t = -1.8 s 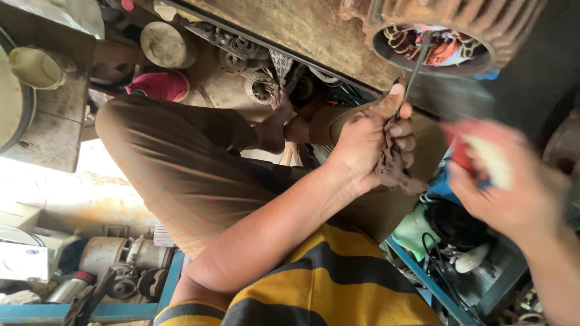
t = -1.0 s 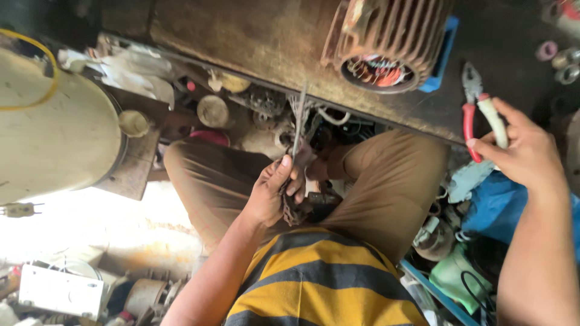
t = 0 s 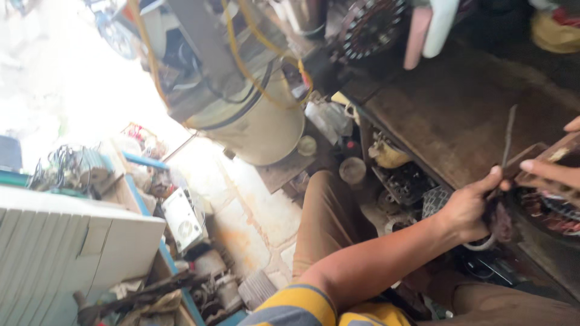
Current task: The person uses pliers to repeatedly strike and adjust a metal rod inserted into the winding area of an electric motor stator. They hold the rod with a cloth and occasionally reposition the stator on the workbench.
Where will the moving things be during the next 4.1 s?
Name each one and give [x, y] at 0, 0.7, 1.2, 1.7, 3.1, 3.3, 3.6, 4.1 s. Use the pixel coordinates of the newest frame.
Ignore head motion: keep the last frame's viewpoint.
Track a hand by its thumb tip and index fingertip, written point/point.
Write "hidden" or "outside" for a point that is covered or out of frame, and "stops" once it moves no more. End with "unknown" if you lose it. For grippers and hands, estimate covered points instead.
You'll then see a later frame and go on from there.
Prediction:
metal rod with cloth-wrapped grip: [502, 177] [562, 177] [545, 172] [465, 131] [492, 116] stops
rusty finned motor stator: [555, 186] outside outside [567, 191] [579, 195] outside outside [573, 197]
short metal cylinder: hidden hidden hidden hidden outside outside [499, 144] [472, 154]
left hand: [503, 160]/[510, 183] [555, 182]/[552, 206] [525, 181]/[528, 195] [461, 142]/[442, 139] outside unknown
right hand: [527, 139]/outside [577, 195]/outside [571, 190]/outside [556, 191]/outside [559, 200]/outside [563, 200]/outside [561, 198]/outside [564, 195]/outside

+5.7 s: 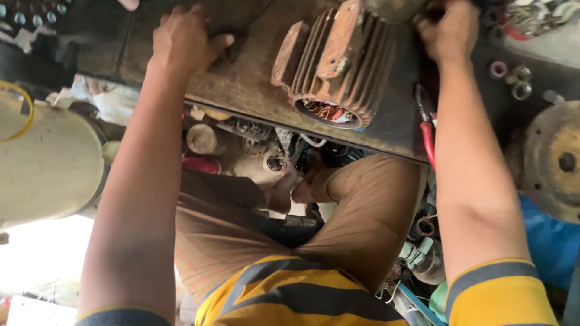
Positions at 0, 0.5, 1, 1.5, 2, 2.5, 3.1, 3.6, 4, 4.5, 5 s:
pliers with red and white handles: [427, 127] [432, 125] [437, 137] [383, 231] [423, 200] [431, 182] [448, 212] [365, 153] [367, 156] [435, 162] [388, 148]
metal rod with cloth-wrapped grip: [232, 38] [226, 44] [256, 172] [318, 166] [332, 164] [331, 161] [335, 147] [330, 157] [331, 145] [340, 140] [341, 141]
left hand: [243, 33]/[210, 6] [237, 33]/[219, 24] [237, 183]/[259, 195] [306, 170]/[311, 188] [317, 165]/[323, 186] [315, 161]/[321, 182] [316, 150]/[324, 169] [314, 158]/[317, 178] [311, 142]/[316, 161] [321, 139]/[328, 159] [323, 139]/[331, 158]
right hand: [404, 13]/outside [427, 128]/[457, 118] [434, 152]/[446, 154] [360, 277]/[392, 235] [388, 233]/[428, 199] [381, 199]/[419, 178] [374, 187]/[412, 163] [373, 187]/[388, 169] [350, 177]/[369, 155] [399, 197]/[415, 170] [382, 183]/[385, 154]

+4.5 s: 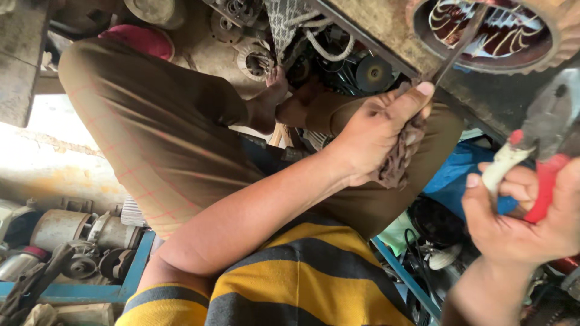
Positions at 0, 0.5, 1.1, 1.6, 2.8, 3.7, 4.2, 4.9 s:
pliers with red and white handles: [535, 152] [490, 120] [462, 125] [470, 142] hidden [525, 169] [489, 138] [462, 151]
metal rod with cloth-wrapped grip: [430, 89] [427, 91] [418, 104] [410, 115] [449, 78] [422, 109] [400, 130] [412, 125]
left hand: [424, 87]/[419, 119] [426, 88]/[423, 118] [411, 97]/[408, 127] [400, 106]/[397, 138] [443, 74]/[435, 114] [414, 95]/[411, 129] [400, 102]/[393, 139] [398, 120]/[398, 151]
right hand: [470, 180]/[516, 159] [468, 164]/[503, 134] [467, 176]/[495, 143] [459, 171]/[461, 149] [504, 209]/[547, 186] [534, 199]/[553, 165] [540, 204]/[525, 135] [501, 181]/[490, 154]

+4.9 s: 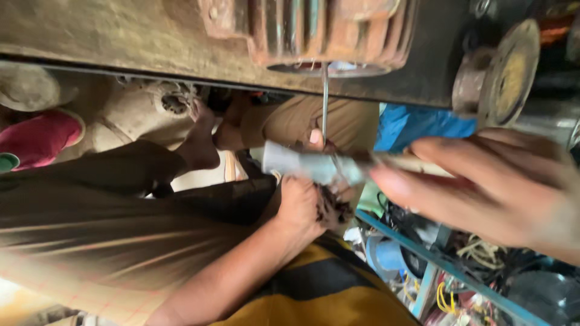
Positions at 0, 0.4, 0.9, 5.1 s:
pliers with red and white handles: [362, 168] [358, 115] [419, 135] [432, 100]
metal rod with cloth-wrapped grip: [324, 140] [326, 142] [315, 146] [136, 304]
left hand: [309, 142]/[322, 166] [312, 136]/[324, 165] [303, 135]/[314, 163] outside/[162, 302]
right hand: [404, 177]/[379, 174] [393, 143]/[360, 110] [398, 172]/[436, 139] unknown

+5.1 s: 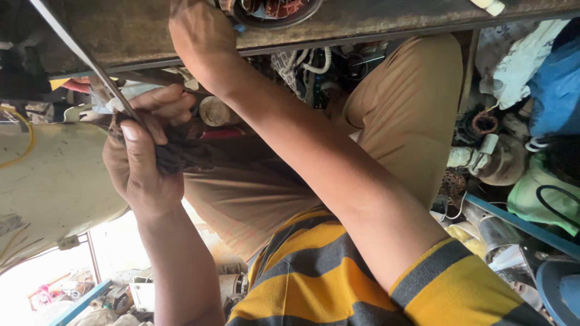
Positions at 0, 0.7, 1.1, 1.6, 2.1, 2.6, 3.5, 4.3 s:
pliers with red and white handles: [488, 5] [488, 5] outside outside [396, 45] [397, 45] [332, 61] [409, 37]
metal rod with cloth-wrapped grip: [125, 104] [249, 134] [285, 114] [282, 76] [276, 79] [290, 92] [268, 81] [285, 80]
left hand: [124, 126]/[160, 135] [246, 145]/[257, 159] [280, 129]/[294, 140] [285, 86]/[295, 95] [268, 64]/[288, 74] [273, 58]/[292, 79] [258, 65]/[274, 80] [269, 59]/[288, 75]

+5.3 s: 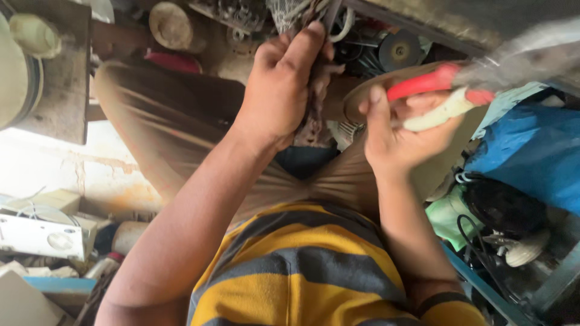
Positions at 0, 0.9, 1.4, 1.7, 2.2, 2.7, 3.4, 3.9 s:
pliers with red and white handles: [458, 89] [520, 74] [494, 106] [494, 61] [493, 102] [393, 32] [499, 91] [375, 51]
metal rod with cloth-wrapped grip: [324, 54] [342, 60] [336, 72] [342, 66] [336, 71] [335, 60] [318, 77] hidden
left hand: [314, 25]/[325, 57] [335, 13]/[348, 45] [323, 22]/[340, 52] [332, 8]/[349, 36] [329, 3]/[343, 34] outside/[339, 14] [330, 9]/[341, 33] unknown
right hand: [357, 84]/[398, 64] [443, 104]/[518, 81] [411, 81]/[461, 67] [412, 88]/[455, 75] [409, 72]/[437, 66] [392, 71]/[436, 65] [426, 95]/[464, 97] [343, 74]/[377, 69]

